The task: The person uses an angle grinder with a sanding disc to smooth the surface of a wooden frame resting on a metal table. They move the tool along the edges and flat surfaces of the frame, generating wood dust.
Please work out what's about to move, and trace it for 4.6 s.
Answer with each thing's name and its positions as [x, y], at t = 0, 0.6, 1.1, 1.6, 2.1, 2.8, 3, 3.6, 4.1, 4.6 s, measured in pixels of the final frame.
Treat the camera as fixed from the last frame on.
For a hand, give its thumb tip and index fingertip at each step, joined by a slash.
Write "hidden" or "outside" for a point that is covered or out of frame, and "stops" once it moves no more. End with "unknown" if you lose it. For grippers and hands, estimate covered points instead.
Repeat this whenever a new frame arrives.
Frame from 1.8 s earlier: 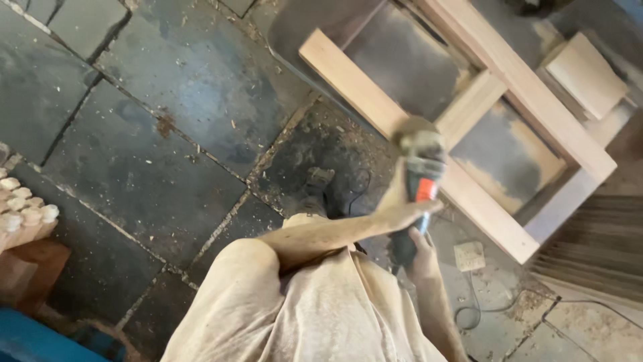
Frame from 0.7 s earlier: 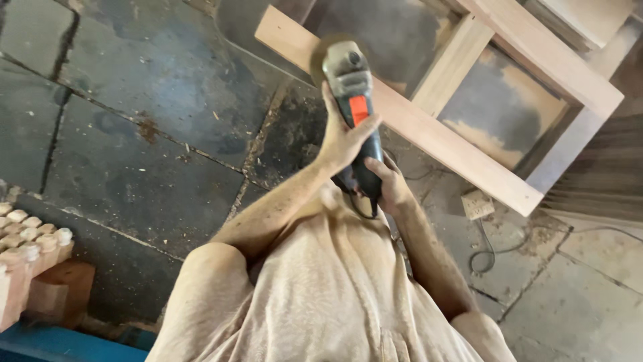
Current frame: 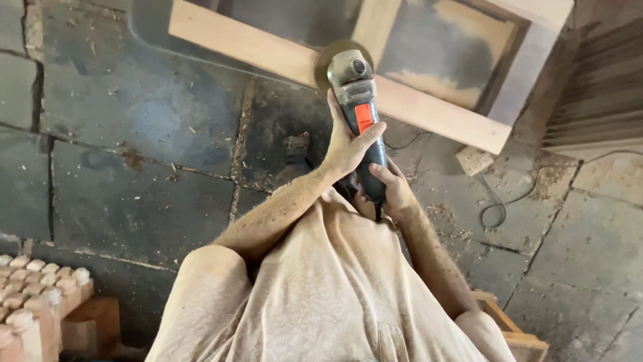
angle grinder with sanding disc: [360, 114] [417, 142] [453, 161] [495, 177] [461, 170] [504, 165] [507, 160] [459, 128] [339, 127] [423, 165]
left hand: [380, 127]/[329, 94] [436, 158]/[389, 113] [472, 180]/[434, 130] [514, 197]/[478, 141] [483, 190]/[450, 137] [518, 185]/[491, 129] [524, 178]/[499, 126] [476, 145]/[449, 100] [366, 140]/[326, 97] [447, 179]/[402, 128]
right hand: [374, 166]/[366, 156] [417, 192]/[408, 180] [446, 209]/[435, 198] [482, 220]/[463, 212] [446, 218]/[437, 201] [478, 204]/[471, 190] [485, 198]/[479, 185] [437, 174]/[429, 166] [351, 184]/[355, 162] [415, 211]/[408, 196]

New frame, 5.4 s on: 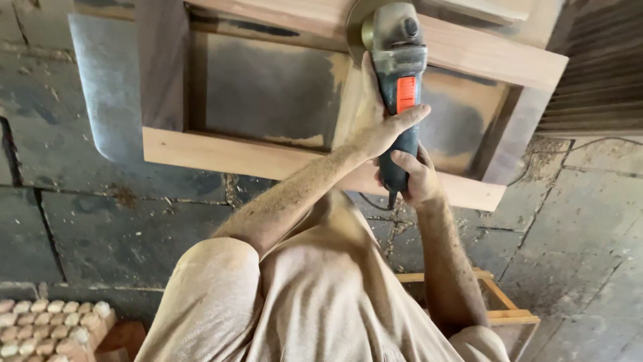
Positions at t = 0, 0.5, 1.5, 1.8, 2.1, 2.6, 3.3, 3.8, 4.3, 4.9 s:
angle grinder with sanding disc: [401, 88] [366, 144] [394, 196] [394, 151] [408, 72] [363, 153] [470, 197] [503, 216] [487, 216] [371, 149]
left hand: [426, 111]/[364, 56] [388, 164]/[327, 119] [416, 220]/[371, 168] [416, 170]/[365, 117] [433, 98]/[392, 52] [386, 171]/[332, 128] [459, 212]/[445, 153] [395, 115]/[380, 74] unknown
right hand: [397, 156]/[388, 145] [374, 205]/[366, 183] [396, 258]/[388, 237] [396, 211]/[386, 190] [403, 141]/[393, 134] [371, 211]/[367, 187] [447, 253]/[432, 233] [478, 272]/[462, 246] [462, 270]/[448, 250] [374, 211]/[369, 181]

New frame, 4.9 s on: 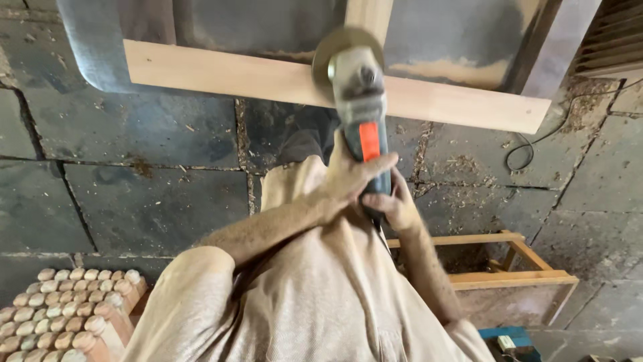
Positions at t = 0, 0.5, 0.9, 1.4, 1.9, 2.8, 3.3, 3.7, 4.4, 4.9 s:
angle grinder with sanding disc: [365, 129] [393, 21] [358, 109] [398, 175] [316, 130] outside [174, 108] [214, 85] outside [348, 13]
left hand: [394, 160]/[364, 128] [412, 49]/[389, 20] [380, 136]/[354, 97] [416, 202]/[388, 162] [327, 155]/[302, 120] outside [177, 118]/[157, 96] [210, 94]/[189, 71] outside [369, 12]/outside
right hand: [368, 198]/[366, 164] [389, 101]/[382, 91] [362, 181]/[358, 155] [402, 227]/[394, 203] [336, 188]/[333, 168] outside/[202, 8] [216, 163]/[227, 135] [257, 145]/[266, 122] [239, 35]/[245, 30] [342, 66]/[341, 58]

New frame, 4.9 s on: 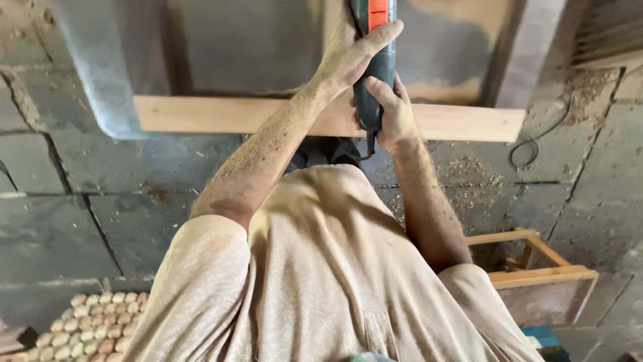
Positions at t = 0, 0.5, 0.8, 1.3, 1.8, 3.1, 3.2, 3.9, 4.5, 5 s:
angle grinder with sanding disc: [375, 30] [471, 36] [500, 52] [497, 79] [482, 126] [545, 50] [536, 69] [501, 132] [477, 177] [495, 155]
left hand: [396, 27]/outside [496, 26]/[476, 15] [531, 38]/[513, 40] [516, 90]/[497, 55] [496, 151]/[479, 110] [566, 71]/[543, 15] [558, 90]/[530, 31] [526, 151]/[499, 90] [500, 197]/[475, 138] [520, 174]/[499, 118]
right hand: [373, 79]/[370, 72] [461, 70]/[450, 66] [492, 76]/[479, 71] [479, 122]/[469, 114] [461, 173]/[452, 163] [515, 100]/[500, 89] [506, 119]/[492, 108] [477, 175]/[463, 164] [450, 216]/[437, 204] [468, 195]/[455, 183]

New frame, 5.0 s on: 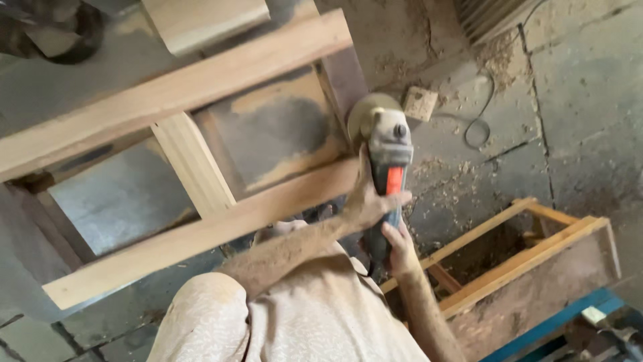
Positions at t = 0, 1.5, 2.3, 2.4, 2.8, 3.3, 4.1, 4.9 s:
angle grinder with sanding disc: [389, 176] [373, 177] [390, 149] [391, 115] [357, 100] [356, 139] [372, 177] [375, 140]
left hand: [409, 194]/[372, 142] [393, 196]/[342, 148] [408, 172]/[372, 114] [409, 139]/[368, 78] [381, 118]/[330, 61] [376, 159]/[321, 110] [393, 197]/[341, 147] [400, 159]/[358, 106]
right hand: [385, 225]/[377, 211] [376, 227]/[370, 210] [390, 200]/[379, 186] [389, 172]/[375, 161] [363, 160]/[356, 142] [362, 195]/[356, 180] [375, 228]/[368, 212] [379, 194]/[372, 179]

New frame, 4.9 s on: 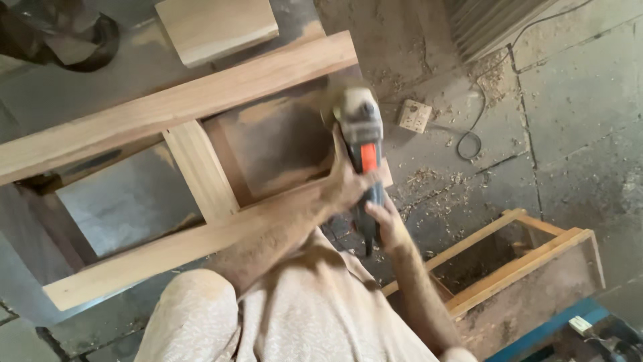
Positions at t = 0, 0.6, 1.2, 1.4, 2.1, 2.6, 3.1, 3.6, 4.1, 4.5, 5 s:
angle grinder with sanding disc: [364, 154] [376, 146] [376, 189] [378, 202] [360, 221] [369, 115] [350, 154] [374, 200] [383, 254] [443, 270] [444, 263]
left hand: [386, 171]/[347, 122] [397, 162]/[346, 111] [395, 208]/[348, 157] [396, 221]/[352, 171] [380, 243]/[339, 188] [387, 134]/[345, 81] [367, 165]/[322, 120] [391, 216]/[347, 164] [402, 276]/[362, 219] [425, 294]/[428, 240] [383, 162]/[377, 125]
right hand: [368, 205]/[362, 191] [374, 198]/[368, 185] [375, 237]/[368, 222] [376, 249]/[368, 236] [362, 269]/[357, 246] [366, 171]/[361, 157] [353, 205]/[346, 192] [374, 251]/[367, 235] [379, 304]/[374, 279] [412, 314]/[407, 289] [419, 302]/[416, 279]

